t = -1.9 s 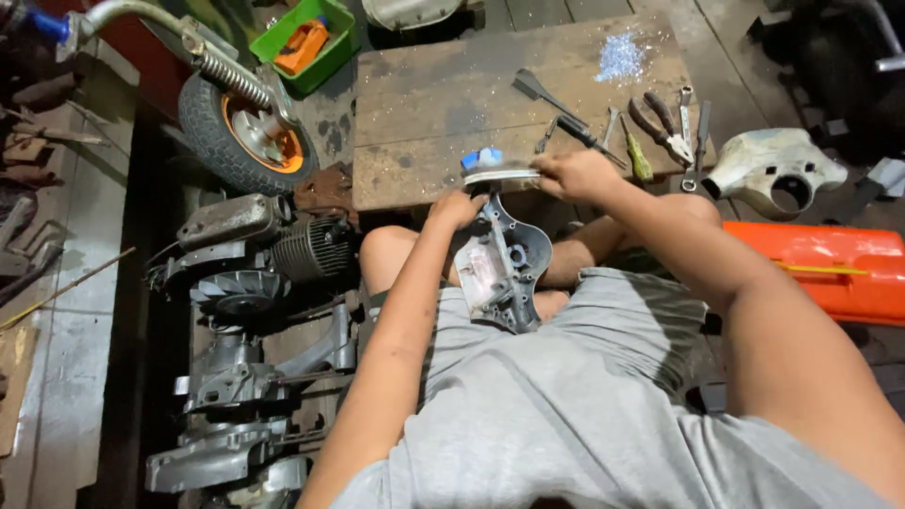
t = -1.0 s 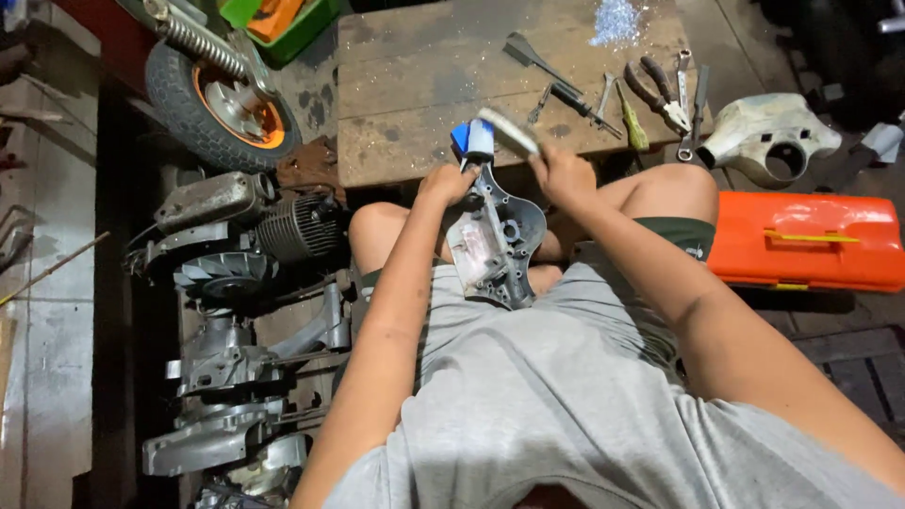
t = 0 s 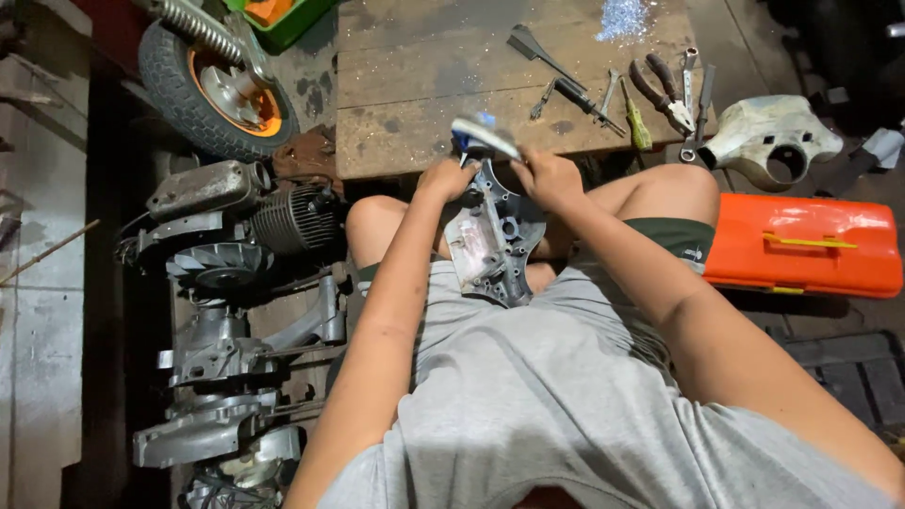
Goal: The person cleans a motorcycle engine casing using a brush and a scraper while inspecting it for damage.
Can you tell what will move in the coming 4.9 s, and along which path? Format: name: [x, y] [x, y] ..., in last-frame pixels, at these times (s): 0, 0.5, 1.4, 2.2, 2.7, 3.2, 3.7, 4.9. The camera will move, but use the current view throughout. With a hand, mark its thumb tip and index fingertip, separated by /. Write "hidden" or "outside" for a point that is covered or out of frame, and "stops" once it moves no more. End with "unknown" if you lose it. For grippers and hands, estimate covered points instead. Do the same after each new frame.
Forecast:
red-handled wire brush: [501, 144] [497, 144] [521, 119] stops
black flat scraper brush: [537, 51] [537, 51] [537, 51] [532, 57] [526, 56] [582, 53] [566, 63] [499, 59]
left hand: [479, 163]/[459, 173] [476, 163]/[459, 174] [487, 134]/[463, 118] [510, 161]/[508, 106] [510, 163]/[509, 107] [515, 164]/[512, 108] [514, 129]/[502, 88] [505, 136]/[501, 94]
right hand: [512, 164]/[519, 148] [508, 164]/[511, 145] [567, 108]/[558, 115] [564, 64]/[564, 62] [558, 52]/[556, 62] [594, 70]/[602, 58] [587, 71]/[589, 67] [512, 60]/[519, 67]

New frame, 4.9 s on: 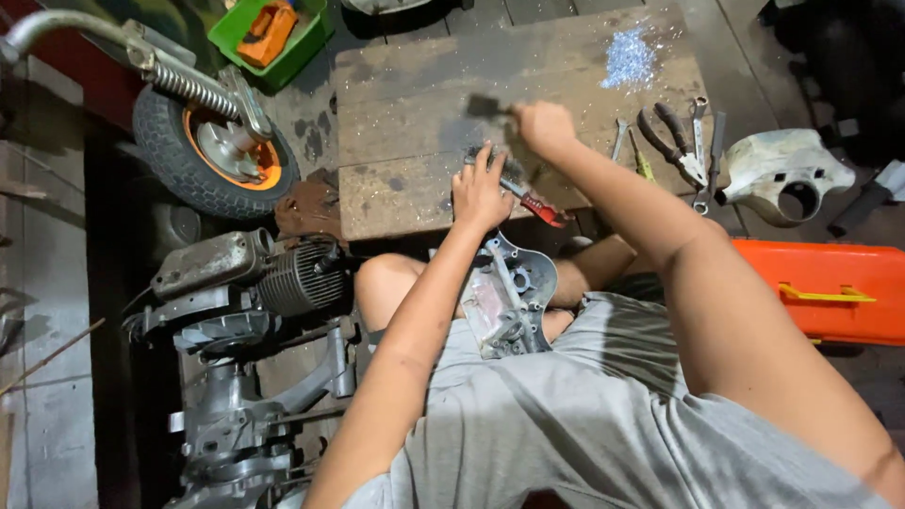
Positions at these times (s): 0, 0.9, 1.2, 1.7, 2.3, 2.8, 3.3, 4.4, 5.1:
black flat scraper brush: [498, 107] [491, 108] [612, 80] [637, 92] [634, 79] [606, 93] [602, 88] [584, 96] [451, 90]
right hand: [512, 119]/[519, 123] [521, 127]/[511, 121] [614, 95]/[620, 104] [656, 115]/[658, 110] [648, 97]/[654, 91] [635, 112]/[625, 113] [616, 109]/[620, 104] [607, 111]/[602, 109] [470, 119]/[459, 94]

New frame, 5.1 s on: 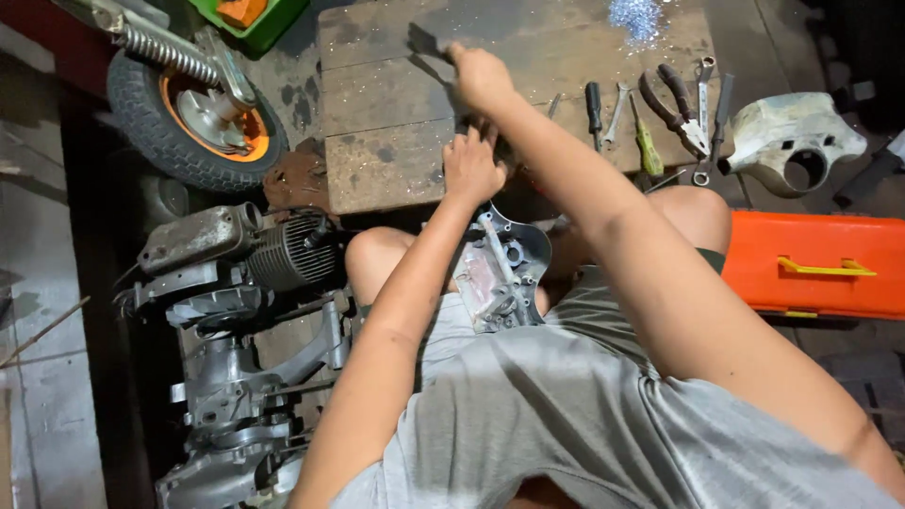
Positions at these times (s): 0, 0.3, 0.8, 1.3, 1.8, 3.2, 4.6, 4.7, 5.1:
black flat scraper brush: [436, 49] [462, 44] [524, 17] [533, 21] [466, 39] hidden [492, 22] [530, 22] [515, 42]
right hand: [458, 82]/[446, 53] [477, 58]/[475, 52] [533, 32]/[535, 25] [547, 46]/[544, 35] [487, 66]/[483, 55] [606, 55]/[611, 30] [501, 47]/[498, 42] [547, 48]/[540, 39] [581, 45]/[569, 35]

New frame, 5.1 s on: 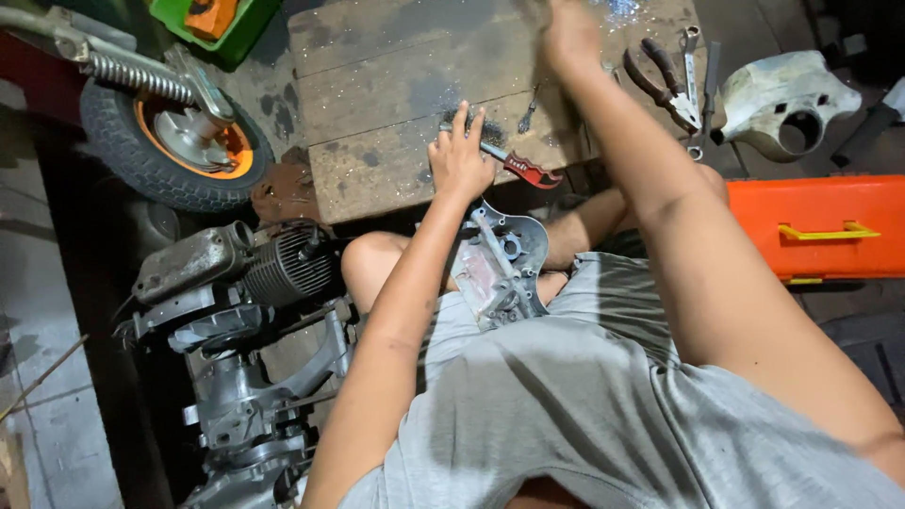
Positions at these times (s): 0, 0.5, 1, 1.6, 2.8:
black flat scraper brush: [491, 27] [472, 57] [451, 64] [560, 38] [592, 55]
right hand: [560, 23]/[546, 14] [486, 73]/[494, 80] [475, 89]/[474, 84] [564, 54]/[573, 56] [574, 74]/[602, 49]

